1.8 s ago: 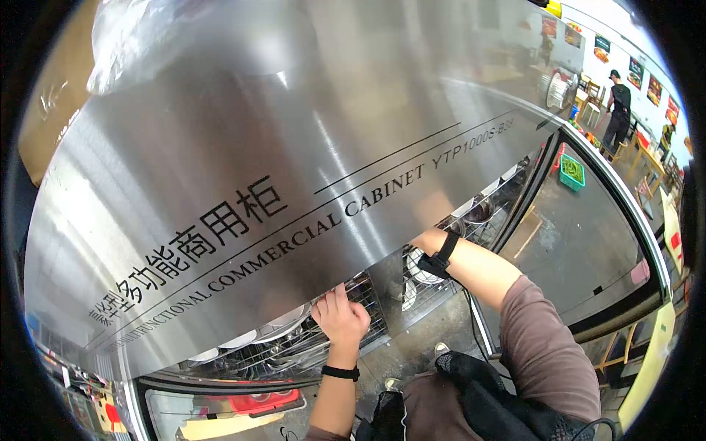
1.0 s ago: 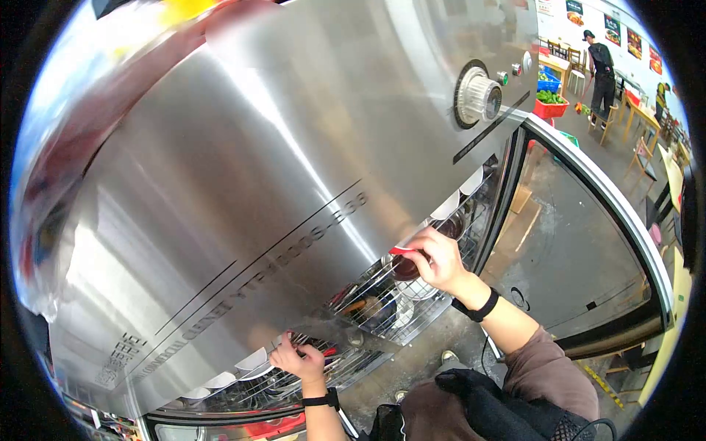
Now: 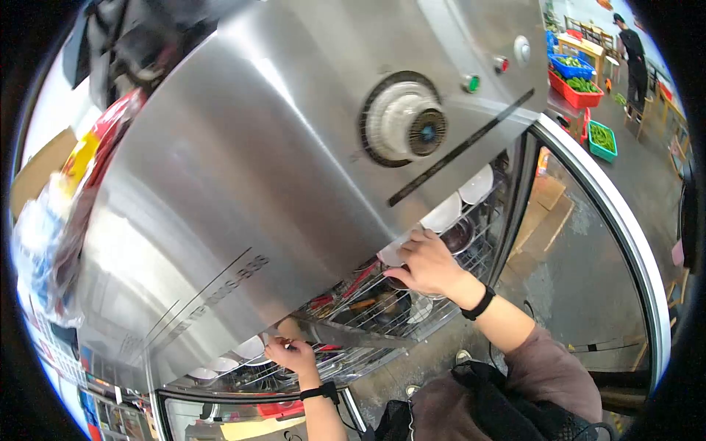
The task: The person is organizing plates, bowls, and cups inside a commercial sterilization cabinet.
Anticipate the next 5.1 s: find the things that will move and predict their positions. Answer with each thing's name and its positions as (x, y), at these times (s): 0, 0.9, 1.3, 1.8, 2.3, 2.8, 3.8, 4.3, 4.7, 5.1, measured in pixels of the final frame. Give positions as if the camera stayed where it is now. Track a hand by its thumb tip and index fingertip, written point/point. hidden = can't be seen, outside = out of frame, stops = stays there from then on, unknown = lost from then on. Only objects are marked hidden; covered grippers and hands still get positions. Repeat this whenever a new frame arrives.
red bowl with white inside: hidden (288, 327) (285, 327) (355, 281) (446, 210) (438, 215) (417, 242) (389, 253) (400, 247) (389, 254)
right hand: (390, 275)/(408, 262) (311, 300)/(315, 294) (309, 294)/(311, 287) (374, 283)/(374, 279) (448, 233)/(449, 229) (443, 227)/(443, 226) (409, 270)/(409, 263) (382, 265)/(385, 252) (386, 286)/(401, 264) (367, 288)/(378, 285)

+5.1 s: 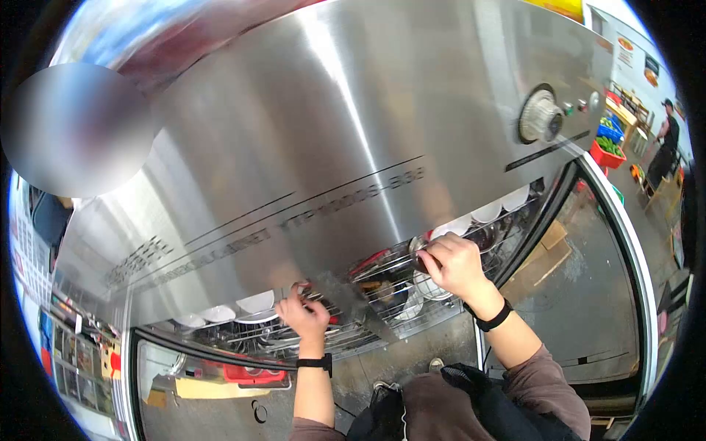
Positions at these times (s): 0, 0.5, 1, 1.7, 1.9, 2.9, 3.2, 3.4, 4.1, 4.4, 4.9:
red bowl with white inside: hidden (308, 282) (311, 282) (434, 237) (501, 209) (520, 193) (516, 198) (505, 205) hidden hidden hidden
red bowl with white inside: hidden hidden hidden hidden hidden hidden hidden hidden (305, 239) (308, 242) (406, 227)
left hand: (307, 303)/(299, 283) (307, 303)/(301, 283) (304, 308)/(295, 280) (304, 301)/(297, 287) (303, 301)/(297, 294) (302, 301)/(296, 297) (304, 300)/(301, 286) (306, 301)/(303, 289) (310, 307)/(305, 298) (311, 307)/(305, 297) (309, 303)/(307, 293)
right hand: (421, 256)/(431, 255) (360, 270)/(362, 265) (351, 262)/(353, 258) (428, 264)/(439, 258) (482, 235)/(492, 235) (508, 203)/(509, 205) (512, 204)/(514, 203) (445, 228)/(448, 221) (316, 245)/(313, 236) (325, 240)/(323, 231) (393, 251)/(390, 240)

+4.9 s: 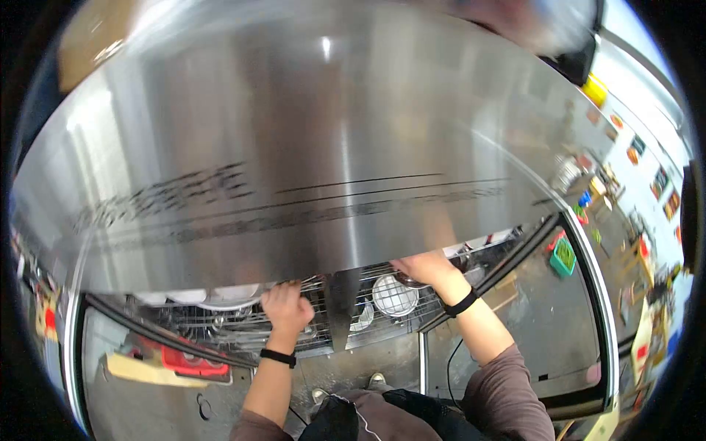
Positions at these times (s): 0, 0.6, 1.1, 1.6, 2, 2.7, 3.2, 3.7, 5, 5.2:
red bowl with white inside: (404, 237) (507, 241) (496, 233) (503, 234) stops
red bowl with white inside: hidden hidden hidden hidden hidden hidden hidden (398, 261) (442, 247) (447, 248)
left hand: (298, 298)/(300, 286) (295, 294)/(293, 292) (292, 295)/(289, 293) (294, 295)/(292, 291) (299, 296)/(299, 285) (308, 304)/(304, 291) (302, 302)/(299, 302) (294, 295)/(297, 286) stops
right hand: (396, 258)/(396, 247) (501, 254)/(506, 253) (494, 233)/(497, 232) (509, 243)/(512, 243) (431, 242)/(430, 230) unknown

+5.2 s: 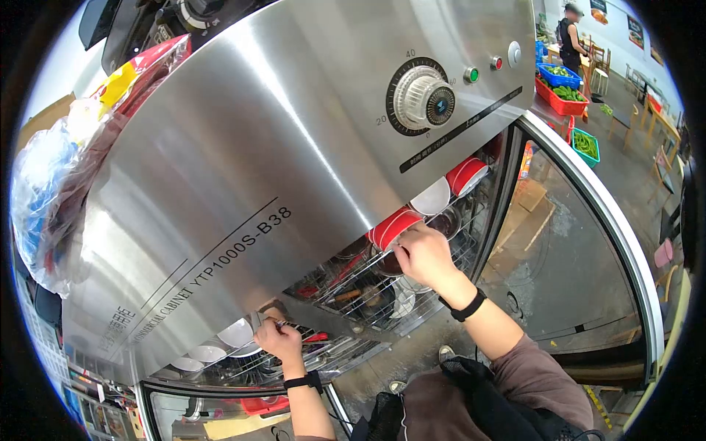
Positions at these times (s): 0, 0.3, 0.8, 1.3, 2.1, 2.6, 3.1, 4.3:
red bowl with white inside: hidden hidden hidden hidden hidden (353, 255) (441, 189) (435, 201)
right hand: (397, 249)/(398, 242) (383, 262)/(396, 210) (336, 277)/(330, 265) (285, 270)/(286, 261) (287, 270)/(287, 259) (350, 268)/(346, 255) (434, 218)/(437, 212) (454, 251)/(453, 247)

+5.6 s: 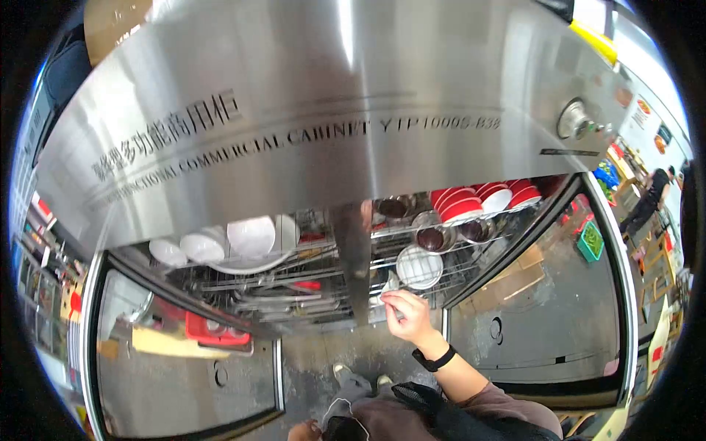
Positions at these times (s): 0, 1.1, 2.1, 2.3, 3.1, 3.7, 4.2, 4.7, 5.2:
glass cabinet door with 360° sticker: (182, 358) (182, 358) (245, 345) (269, 334) (271, 310) (305, 322) (306, 353) hidden hidden
left hand: (316, 426)/(316, 421) outside outside outside (203, 409)/(200, 402) (203, 363)/(205, 358) (190, 379)/(192, 381) (186, 345)/(187, 347) (194, 348)/(195, 350)
right hand: (390, 304)/(386, 299) outside outside (288, 437)/(301, 428) (327, 398)/(347, 388) (348, 391)/(357, 388) (249, 371)/(257, 370) (210, 335)/(215, 333) (209, 327)/(209, 310)

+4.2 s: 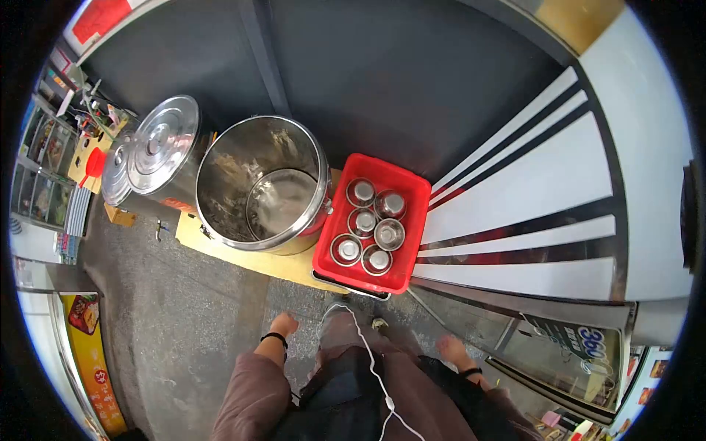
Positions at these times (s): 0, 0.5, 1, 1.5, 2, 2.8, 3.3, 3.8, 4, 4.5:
small stainless steel bowl: (346, 250) (346, 250) (346, 250) (345, 248) (346, 245) (341, 255) (331, 265) (328, 260) (332, 256) (350, 247)
small stainless steel bowl: hidden hidden hidden hidden hidden (348, 242) (348, 242) (347, 242) (359, 244) (380, 257)
left hand: (294, 322)/(290, 322) (312, 284)/(309, 284) (327, 291)/(326, 292) (292, 306)/(291, 310) (321, 265)/(321, 261) (333, 258)/(332, 261) (320, 268)/(318, 273) (320, 263)/(318, 269) (325, 259)/(322, 265) (342, 256)/(339, 257)
right hand: (435, 346)/(438, 344) (378, 287)/(382, 284) (351, 261)/(357, 238) (342, 259)/(349, 234) (342, 255)/(357, 231) (359, 255)/(370, 249) (345, 254)/(342, 240) (348, 260)/(351, 234) (354, 259)/(368, 233) (380, 261)/(389, 244)

